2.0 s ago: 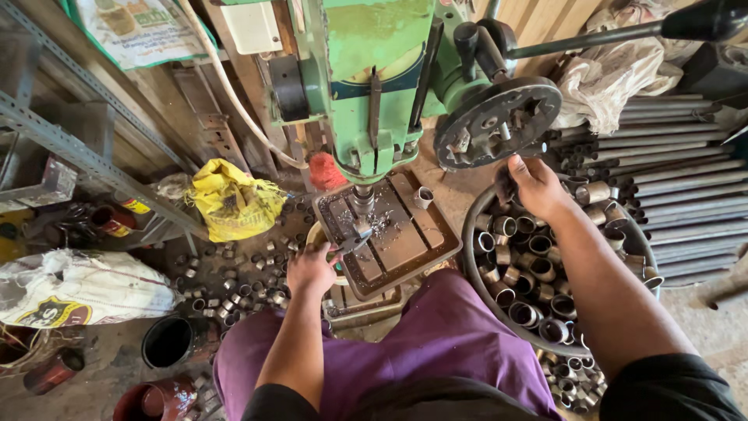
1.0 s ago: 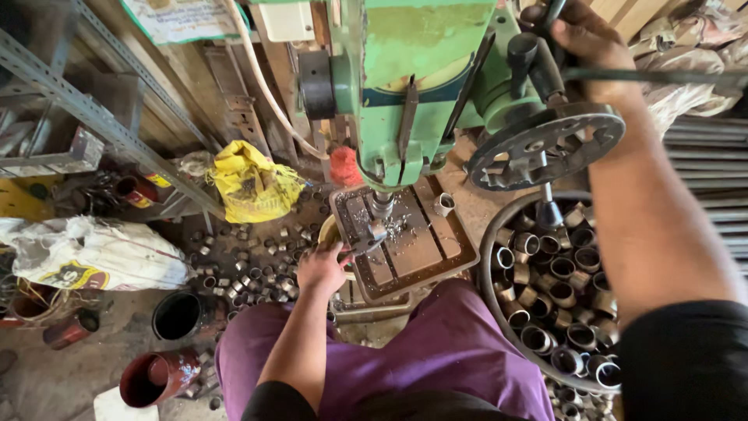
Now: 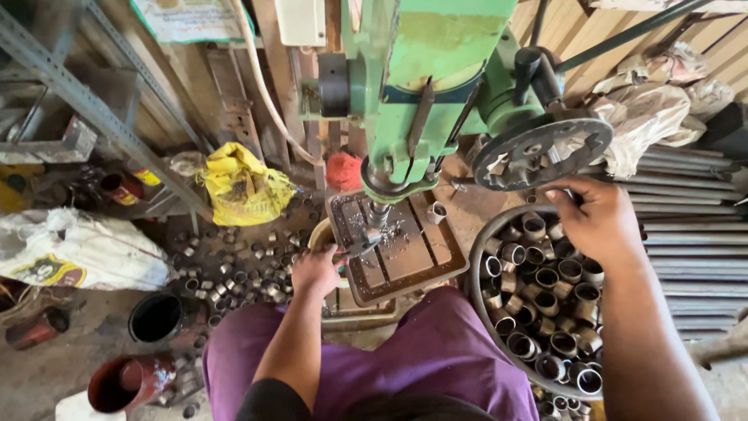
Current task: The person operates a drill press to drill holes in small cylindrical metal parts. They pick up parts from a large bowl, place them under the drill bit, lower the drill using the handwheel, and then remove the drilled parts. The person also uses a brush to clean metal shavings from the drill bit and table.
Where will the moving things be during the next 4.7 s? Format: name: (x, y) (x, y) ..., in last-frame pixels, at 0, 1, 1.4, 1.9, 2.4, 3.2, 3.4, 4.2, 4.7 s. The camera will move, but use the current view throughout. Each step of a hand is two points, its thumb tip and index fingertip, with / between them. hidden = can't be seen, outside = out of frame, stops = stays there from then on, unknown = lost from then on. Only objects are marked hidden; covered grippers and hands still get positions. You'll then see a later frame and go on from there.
metal pliers: (355, 249) (357, 251) (354, 245) (305, 250) (246, 280) (348, 266) (382, 274) (392, 277) (356, 250)
drill press feed lever with black knobs: (561, 181) (601, 178) (645, 156) (645, 156) (645, 156) (645, 156) (645, 156) (645, 156) (637, 165)
short steel pipe sleeve: (373, 235) (374, 234) (368, 229) (320, 233) hidden hidden hidden hidden hidden
short steel pipe sleeve: hidden hidden hidden hidden hidden (511, 240) (459, 250) (415, 260) (374, 234)
left hand: (346, 258)/(338, 254) (348, 262)/(337, 253) (339, 264)/(334, 245) (291, 276)/(289, 263) (269, 286)/(246, 278) (333, 293)/(339, 287) (366, 296)/(375, 294) (376, 288)/(375, 281) (343, 264)/(339, 247)
right hand: (550, 192)/(545, 182) (599, 191)/(627, 168) (628, 207)/outside (590, 261)/(600, 246) (577, 262)/(574, 257) (532, 247)/(527, 241) (476, 249)/(471, 248) (446, 258)/(444, 253) (718, 154)/(667, 146)

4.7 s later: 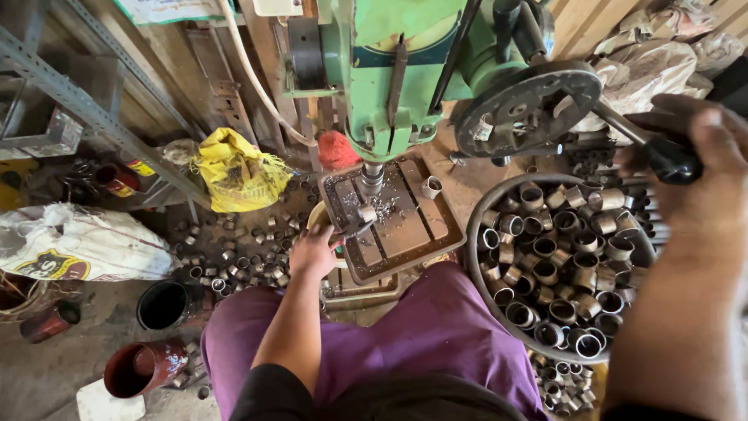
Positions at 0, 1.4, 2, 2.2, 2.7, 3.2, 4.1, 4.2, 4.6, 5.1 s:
drill press feed lever with black knobs: (625, 129) (548, 149) (543, 152) (538, 153) (532, 154) (531, 152) (528, 146) (532, 135) outside (572, 142)
right hand: (714, 118)/(661, 111) (537, 171)/(532, 160) (531, 171)/(529, 161) (528, 170)/(527, 164) (523, 169)/(523, 162) (532, 164)/(522, 165) (560, 88)/(526, 86) (570, 33)/(534, 24) (545, 31)/outside (553, 167)/(546, 147)

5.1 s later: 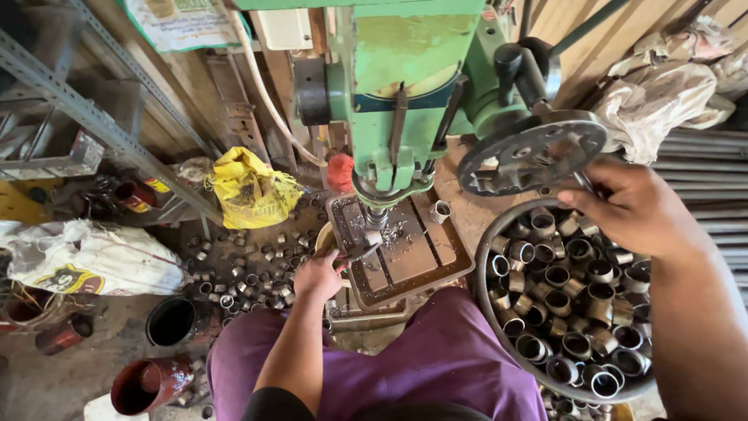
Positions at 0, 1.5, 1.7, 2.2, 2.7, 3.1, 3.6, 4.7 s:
metal pliers: (356, 254) (356, 246) (352, 247) (253, 286) (282, 270) (404, 276) (397, 283) (356, 255)
drill press feed lever with black knobs: (583, 181) (624, 174) (624, 174) (624, 174) (624, 174) (624, 174) (624, 174) (590, 195)
short steel pipe sleeve: hidden hidden hidden hidden (521, 232) (444, 258) (422, 264) (375, 240)
left hand: (345, 266)/(339, 252) (343, 262)/(338, 248) (337, 263)/(331, 251) (274, 294)/(255, 277) (298, 294)/(298, 276) (374, 307)/(386, 283) (366, 312)/(384, 289) (349, 264)/(338, 256)
right hand: (564, 205)/(557, 184) (638, 210)/outside (664, 235)/outside (537, 234)/(536, 222) (524, 244)/(523, 241) (454, 265)/(458, 242) (430, 277)/(424, 250) (592, 205)/(580, 183)

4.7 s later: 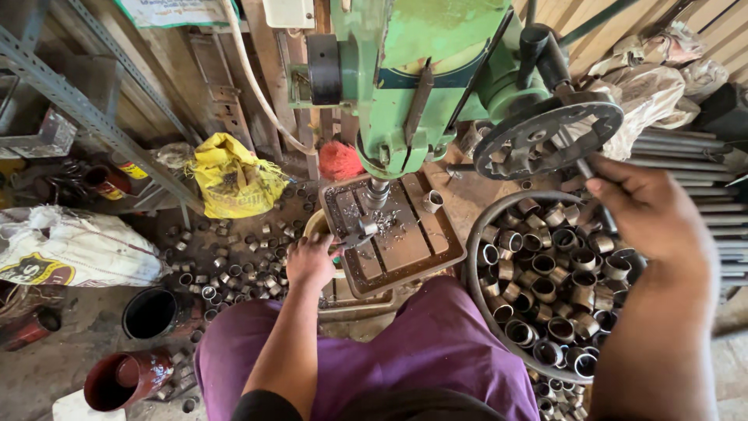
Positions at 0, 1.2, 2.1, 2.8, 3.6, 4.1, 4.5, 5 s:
drill press feed lever with black knobs: (587, 173) (555, 170) (540, 162) (521, 147) (575, 1) (572, 160) (561, 159) (544, 155)
right hand: (587, 183)/(575, 162) (544, 186)/(542, 176) (530, 177)/(534, 159) (517, 159)/(509, 167) (566, 41)/(556, 7) (547, 177)/(552, 153) (544, 176)/(543, 170) (533, 175)/(538, 162)

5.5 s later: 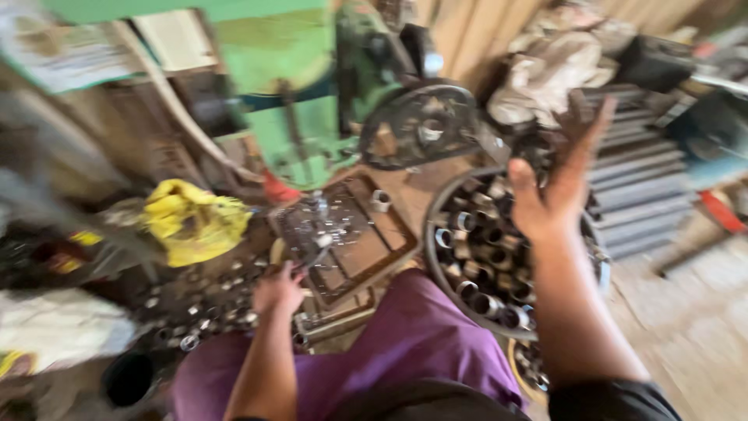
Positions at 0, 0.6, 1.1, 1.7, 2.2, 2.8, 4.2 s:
metal pliers: (311, 260) (249, 287) (203, 317) (336, 280) (370, 286) (338, 271) (310, 259)
drill press feed lever with black knobs: (491, 143) (491, 143) (491, 143) (491, 143) (491, 143) (491, 143) (476, 148)
short steel pipe sleeve: (323, 240) (262, 262) hidden hidden hidden hidden hidden
short steel pipe sleeve: hidden hidden hidden (412, 229) (395, 248) (355, 245) (325, 240)
left hand: (299, 277)/(293, 269) (246, 306)/(243, 297) (245, 318)/(220, 305) (321, 316)/(328, 285) (362, 324)/(367, 305) (331, 300)/(319, 279) (305, 270)/(290, 267)
right hand: (518, 161)/(605, 123) (461, 219)/(469, 209) (460, 215)/(470, 216) (431, 223)/(404, 230) (384, 268)/(372, 249) (421, 238)/(404, 233) (484, 169)/(482, 175)

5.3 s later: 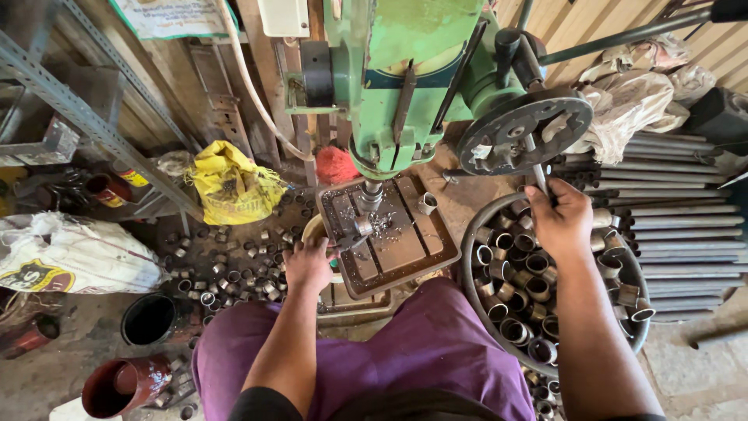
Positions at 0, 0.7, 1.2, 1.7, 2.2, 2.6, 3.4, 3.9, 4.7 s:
metal pliers: (345, 242) (347, 243) (347, 242) (345, 241) (346, 241) (345, 242) (348, 241) (349, 241) (318, 246)
drill press feed lever with black knobs: (539, 173) (533, 173) (531, 172) (521, 163) (545, 13) (572, 157) (547, 164) (550, 168) (535, 163)
short steel pipe sleeve: (363, 227) (365, 229) (365, 228) (363, 225) (362, 225) (362, 228) (366, 227) (366, 227) (336, 229)
left hand: (336, 255)/(323, 243) (338, 254)/(325, 245) (338, 253)/(325, 244) (336, 252)/(324, 242) (336, 251)/(326, 245) (335, 252)/(325, 245) (340, 251)/(327, 241) (340, 252)/(326, 243) (302, 270)/(297, 254)
right hand: (529, 189)/(528, 193) (525, 187)/(522, 189) (522, 185)/(519, 188) (539, 131)/(507, 134) (536, 40)/outside (562, 165)/(554, 160) (541, 179)/(539, 152) (551, 182)/(569, 164) (620, 223)/(636, 215)

